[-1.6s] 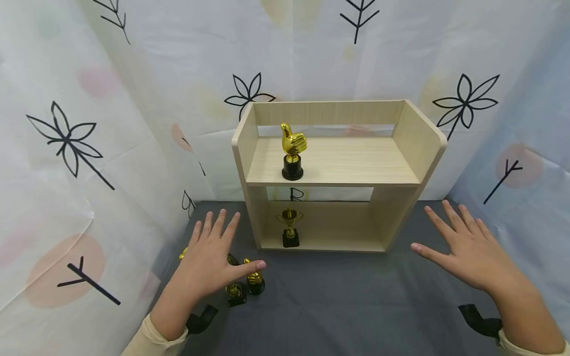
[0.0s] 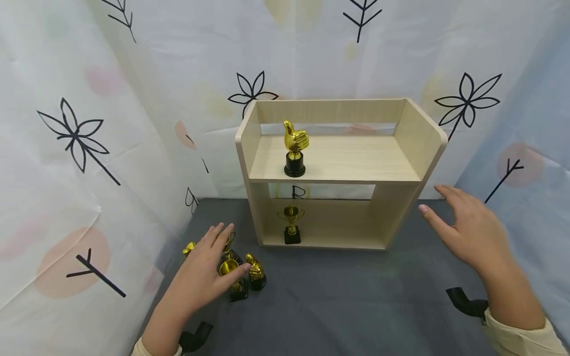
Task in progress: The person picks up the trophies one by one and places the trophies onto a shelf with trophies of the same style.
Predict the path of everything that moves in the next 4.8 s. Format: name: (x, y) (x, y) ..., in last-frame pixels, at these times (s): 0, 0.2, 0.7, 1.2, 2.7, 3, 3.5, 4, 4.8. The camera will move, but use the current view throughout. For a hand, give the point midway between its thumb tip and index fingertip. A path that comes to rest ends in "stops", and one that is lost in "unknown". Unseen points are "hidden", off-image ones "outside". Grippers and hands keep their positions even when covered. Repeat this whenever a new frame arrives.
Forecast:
left hand: (239, 247) (236, 249) (238, 256) (235, 261) (235, 270) (235, 269) (235, 269) (234, 269) (229, 268)
right hand: (430, 197) (435, 191) (436, 186) (435, 183) (424, 170) stops

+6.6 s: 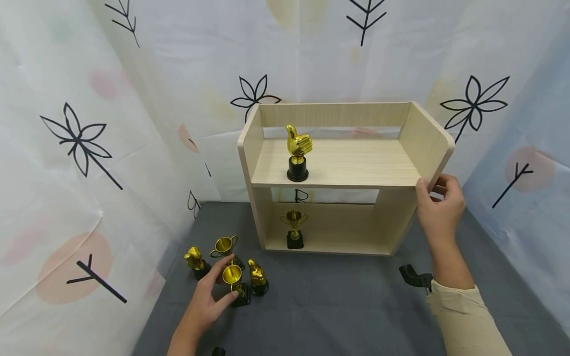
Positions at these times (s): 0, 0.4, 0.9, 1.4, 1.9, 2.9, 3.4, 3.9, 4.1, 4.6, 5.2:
gold cup trophy with black base: (235, 282) (236, 284) (238, 284) (238, 283) (238, 281) (242, 283) (244, 284) (246, 285) (247, 285) (251, 285) (257, 285)
left hand: (233, 275) (235, 276) (237, 277) (236, 276) (236, 274) (239, 277) (242, 277) (243, 278) (244, 277) (248, 277) (255, 278)

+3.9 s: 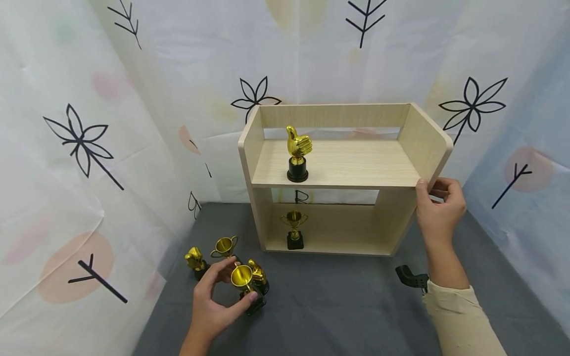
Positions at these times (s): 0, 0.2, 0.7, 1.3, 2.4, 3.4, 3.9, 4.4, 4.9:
gold cup trophy with black base: (246, 285) (247, 285) (251, 285) (257, 285) (268, 282) (284, 282) (288, 280) (291, 277) (295, 277)
left hand: (243, 277) (244, 277) (249, 277) (256, 278) (268, 276) (285, 276) (290, 274) (293, 270) (297, 270)

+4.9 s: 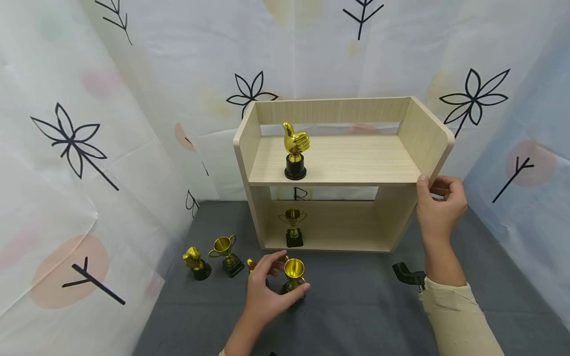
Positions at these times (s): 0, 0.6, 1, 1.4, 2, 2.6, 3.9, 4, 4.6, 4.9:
gold cup trophy with black base: (294, 277) (298, 276) (302, 276) (307, 274) (310, 269) (311, 265) (317, 253) (317, 253) (322, 247) (323, 245)
left hand: (296, 269) (300, 268) (305, 268) (309, 267) (314, 262) (315, 257) (321, 244) (322, 244) (326, 239) (327, 236)

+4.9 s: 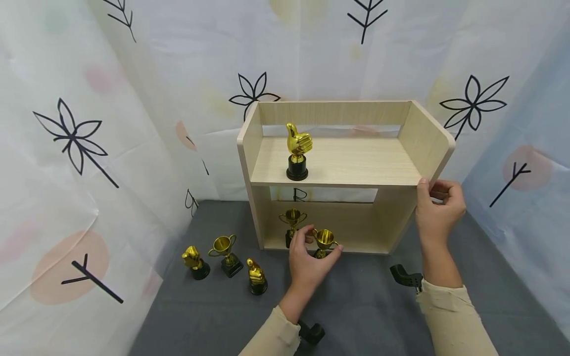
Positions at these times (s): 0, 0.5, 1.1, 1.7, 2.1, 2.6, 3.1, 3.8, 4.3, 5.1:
gold cup trophy with black base: (323, 246) (323, 243) (324, 240) (324, 240) (324, 240) (324, 238) (324, 236) stops

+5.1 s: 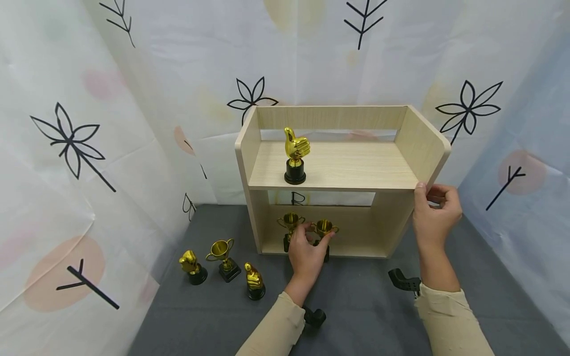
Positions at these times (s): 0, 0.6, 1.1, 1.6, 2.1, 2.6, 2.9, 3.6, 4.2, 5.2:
left hand: (324, 230) (323, 229) (322, 228) (322, 228) (322, 227) (322, 227) (321, 228) (315, 234) (313, 242) (311, 245)

